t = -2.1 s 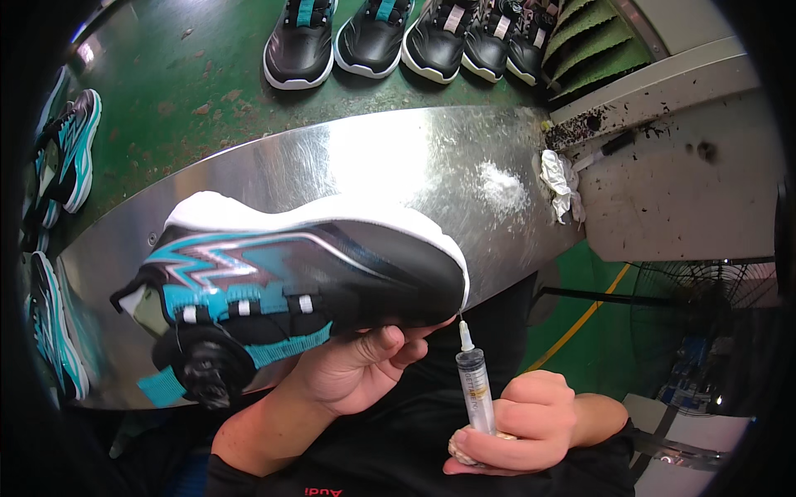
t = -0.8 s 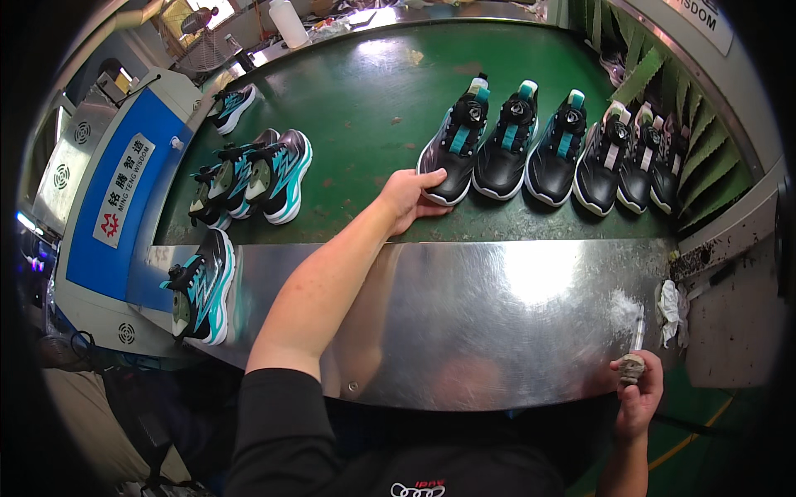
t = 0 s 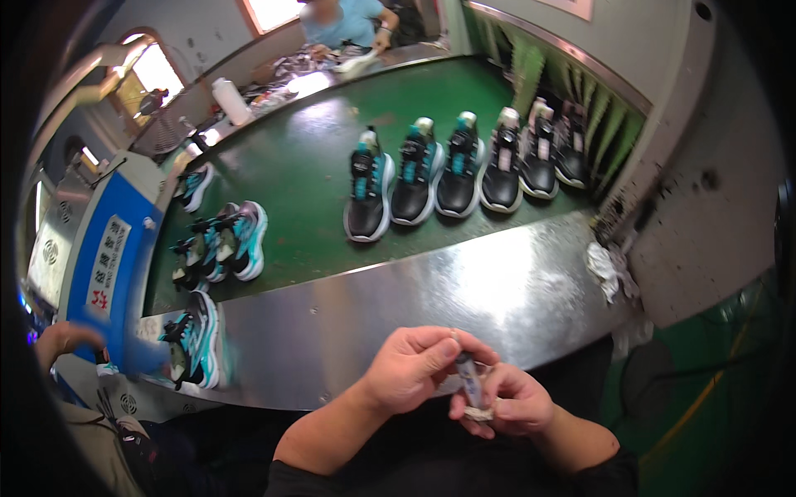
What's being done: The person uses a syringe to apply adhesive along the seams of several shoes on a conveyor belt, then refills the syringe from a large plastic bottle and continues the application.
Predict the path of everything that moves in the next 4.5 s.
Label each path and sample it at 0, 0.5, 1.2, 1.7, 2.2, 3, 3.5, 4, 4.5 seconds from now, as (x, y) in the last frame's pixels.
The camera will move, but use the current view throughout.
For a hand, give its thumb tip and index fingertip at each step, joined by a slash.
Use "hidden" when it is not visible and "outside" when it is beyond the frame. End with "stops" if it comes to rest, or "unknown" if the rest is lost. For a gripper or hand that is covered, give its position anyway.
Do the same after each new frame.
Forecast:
clear plastic syringe: (471, 384) (514, 309) (508, 308) (513, 311) (520, 312) (491, 381) (453, 409) (457, 390) (463, 394)
small syringe needle tip: (456, 338) (449, 316) (442, 295) stops
large white plastic bottle: hidden hidden hidden hidden hidden (341, 375) (360, 394) (344, 382) (347, 377)
left hand: (453, 342)/(482, 350) (448, 295)/(444, 283) unknown
right hand: (505, 406)/(494, 403) (514, 339)/(515, 328) (512, 323)/(510, 301) (517, 330)/(515, 306) (525, 326)/(526, 308) (489, 407)/(529, 373) (484, 399)/(510, 388) (469, 411)/(459, 379) (484, 403)/(490, 395)

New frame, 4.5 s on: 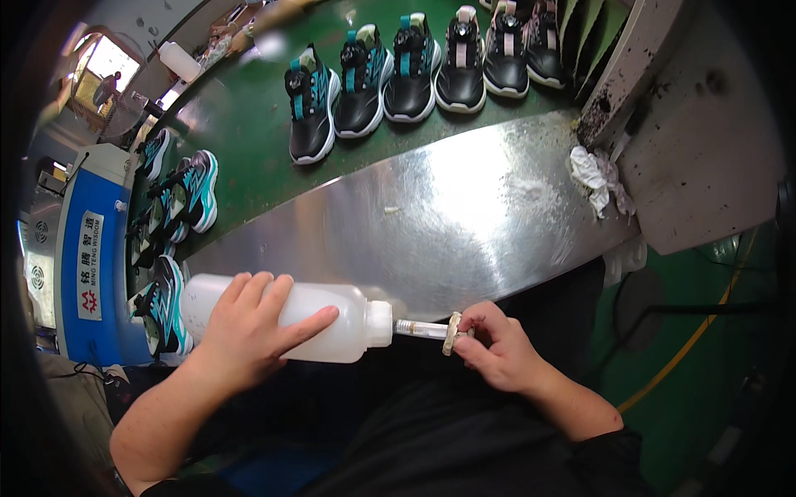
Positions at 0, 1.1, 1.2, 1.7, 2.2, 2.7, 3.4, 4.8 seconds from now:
clear plastic syringe: (427, 331) (435, 340) (437, 341) (438, 340) (441, 338) (577, 294) (569, 296) (356, 279)
large white plastic bottle: (289, 319) (304, 295) (301, 293) (301, 289) (300, 286) (108, 198) hidden hidden
left hand: (281, 352)/(327, 312) (320, 306)/(403, 310) (327, 308)/(408, 314) (333, 308)/(421, 319) (337, 309)/(423, 322) (86, 269)/(62, 175) unknown
right hand: (453, 341)/(460, 330) (458, 350)/(474, 346) (459, 352)/(460, 338) (458, 349)/(454, 330) (459, 345)/(482, 356) (608, 327)/(569, 319) (585, 308)/(570, 305) (601, 190)/(598, 179)

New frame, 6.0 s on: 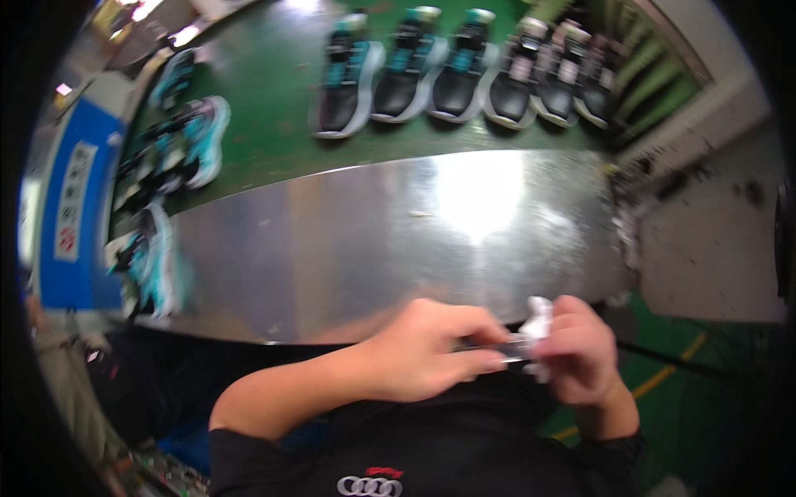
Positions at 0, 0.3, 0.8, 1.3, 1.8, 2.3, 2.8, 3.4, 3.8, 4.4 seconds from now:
clear plastic syringe: (504, 350) (517, 300) (550, 259) (331, 266) (367, 278) (397, 288) (411, 304) (270, 268) (278, 253) (367, 200)
small syringe needle tip: (418, 214) (418, 214) (418, 214) (418, 214) (419, 253) (438, 277) (369, 243) (263, 189) (270, 168) (375, 81)
crumpled white cloth: (537, 333) (531, 308) (547, 276) (604, 210) stops
left hand: (497, 364)/(503, 344) (513, 307)/(524, 292) (529, 268)/(543, 255) (332, 269)/(329, 253) (368, 293)/(359, 270) (392, 302)/(388, 279) (403, 314)/(403, 292) (222, 250)/(272, 247) (200, 249)/(249, 217) (166, 306)/(168, 311)
right hand: (542, 350)/(540, 351) (555, 286)/(555, 269) (566, 247)/(563, 219) (497, 234)/(498, 221) (431, 253)/(433, 245) (453, 279)/(459, 269) (453, 304)/(459, 296) (331, 368)/(263, 308) (294, 339)/(243, 308) (350, 290)/(301, 278)

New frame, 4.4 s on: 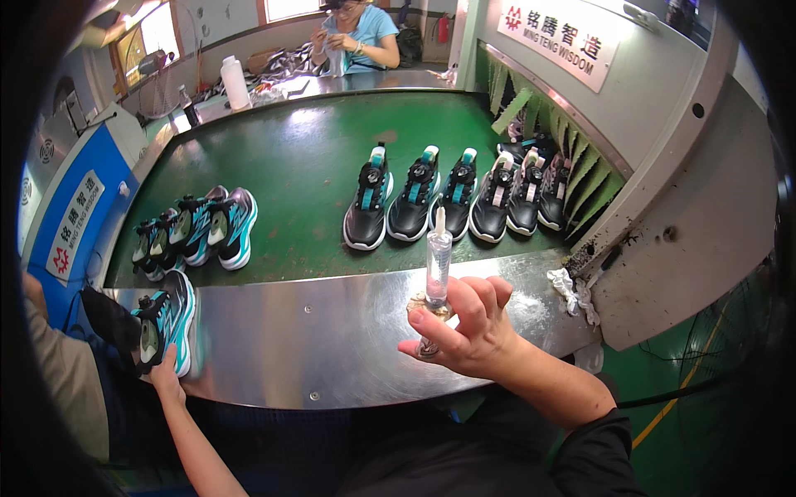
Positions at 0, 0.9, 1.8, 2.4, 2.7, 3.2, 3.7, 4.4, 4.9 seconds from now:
clear plastic syringe: (437, 280) (502, 285) (540, 348) (508, 328) (485, 332) (491, 330) (496, 364) (504, 387) (480, 382)
small syringe needle tip: (440, 219) (506, 240) hidden (455, 319) (432, 324) (440, 318) (456, 347) (468, 372) (452, 359)
black and teal sneaker: (167, 326) (321, 342) (390, 328) (405, 334) (404, 334) (405, 330) (404, 330) (381, 360) (356, 380)
left hand: (173, 369)/(170, 375) (337, 393)/(283, 341) (354, 270)/(368, 253) (401, 341)/(401, 289) (405, 353)/(407, 296) (399, 339)/(397, 287) (373, 297)/(382, 264) (339, 277)/(356, 276) (308, 365)/(317, 359)
right hand: (416, 337)/(407, 318) (484, 323)/(484, 317) (535, 411)/(539, 347) (618, 317)/(533, 301) (599, 312)/(510, 304) (596, 316)/(517, 309) (600, 362)/(518, 354) (590, 391)/(530, 382) (557, 416)/(496, 387)

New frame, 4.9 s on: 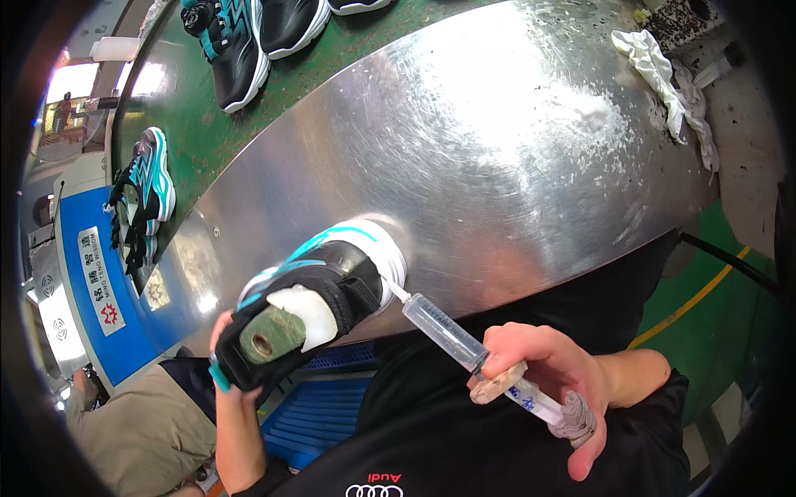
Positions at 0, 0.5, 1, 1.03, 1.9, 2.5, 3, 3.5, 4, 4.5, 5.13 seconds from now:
clear plastic syringe: (458, 344) (463, 375) (576, 473) (586, 475) (579, 402) (624, 283) (581, 170) (584, 182) (596, 155) (600, 217) (630, 288)
small syringe needle tip: (397, 290) (405, 315) (537, 399) (551, 397) (602, 325) (652, 183) (633, 133) (611, 90) (588, 56) (568, 67) (511, 102)
black and teal sneaker: (311, 298) (354, 295) (400, 279) (404, 271) (426, 222) (339, 275) (244, 109) outside outside stops
black and teal sneaker: (152, 176) (152, 176) (152, 176) (152, 176) (152, 176) (152, 176) (152, 176) (152, 176) (152, 176) (180, 230) (278, 240)
left hand: (230, 324)/(247, 299) (352, 413)/(360, 357) (445, 397)/(493, 331) (453, 393)/(501, 320) (476, 331)/(559, 261) (316, 408)/(339, 348) (176, 125)/(120, 60) unknown
right hand: (585, 463)/(495, 354) outside/(496, 422) unknown

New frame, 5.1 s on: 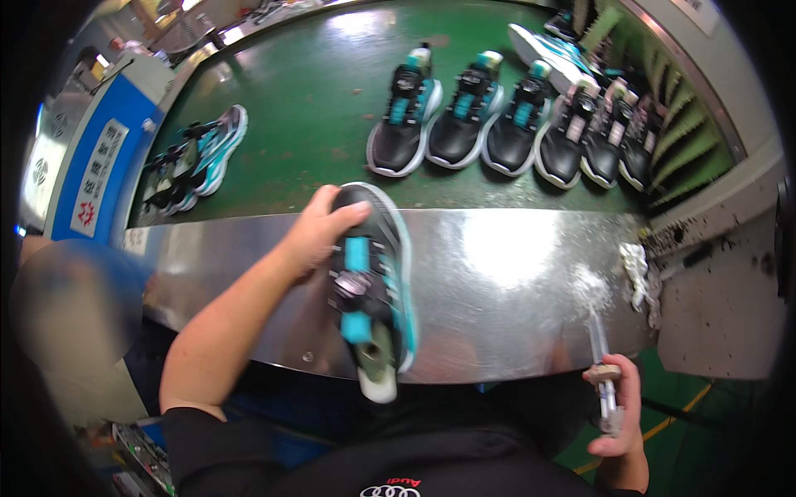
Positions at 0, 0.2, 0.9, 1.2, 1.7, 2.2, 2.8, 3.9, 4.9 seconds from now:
clear plastic syringe: (601, 358) (607, 338) (508, 333) (518, 325) (522, 339) (520, 386) (508, 365) (533, 447) (554, 431)
small syringe needle tip: (583, 278) (579, 282) (432, 294) (445, 285) (471, 301) (478, 353) (478, 330) (503, 406) (567, 383)
black and teal sneaker: (371, 286) (403, 285) (412, 322) (414, 318) (405, 295) (403, 292) (344, 329) (419, 353) (478, 317)
left hand: (368, 207)/(364, 202) (381, 232)/(379, 188) (395, 340)/(400, 247) (394, 326)/(397, 239) (369, 247)/(385, 197) (348, 205)/(394, 197) (291, 245)/(308, 242) (439, 439)/(468, 420) (529, 359)/(558, 336)
right hand: (592, 453)/(610, 351) (659, 434)/(621, 330) (697, 375)/(564, 318) (689, 383)/(575, 318) (650, 413)/(553, 339) (622, 439)/(552, 390) (593, 429)/(532, 375) outside/(552, 476) outside/(537, 478)

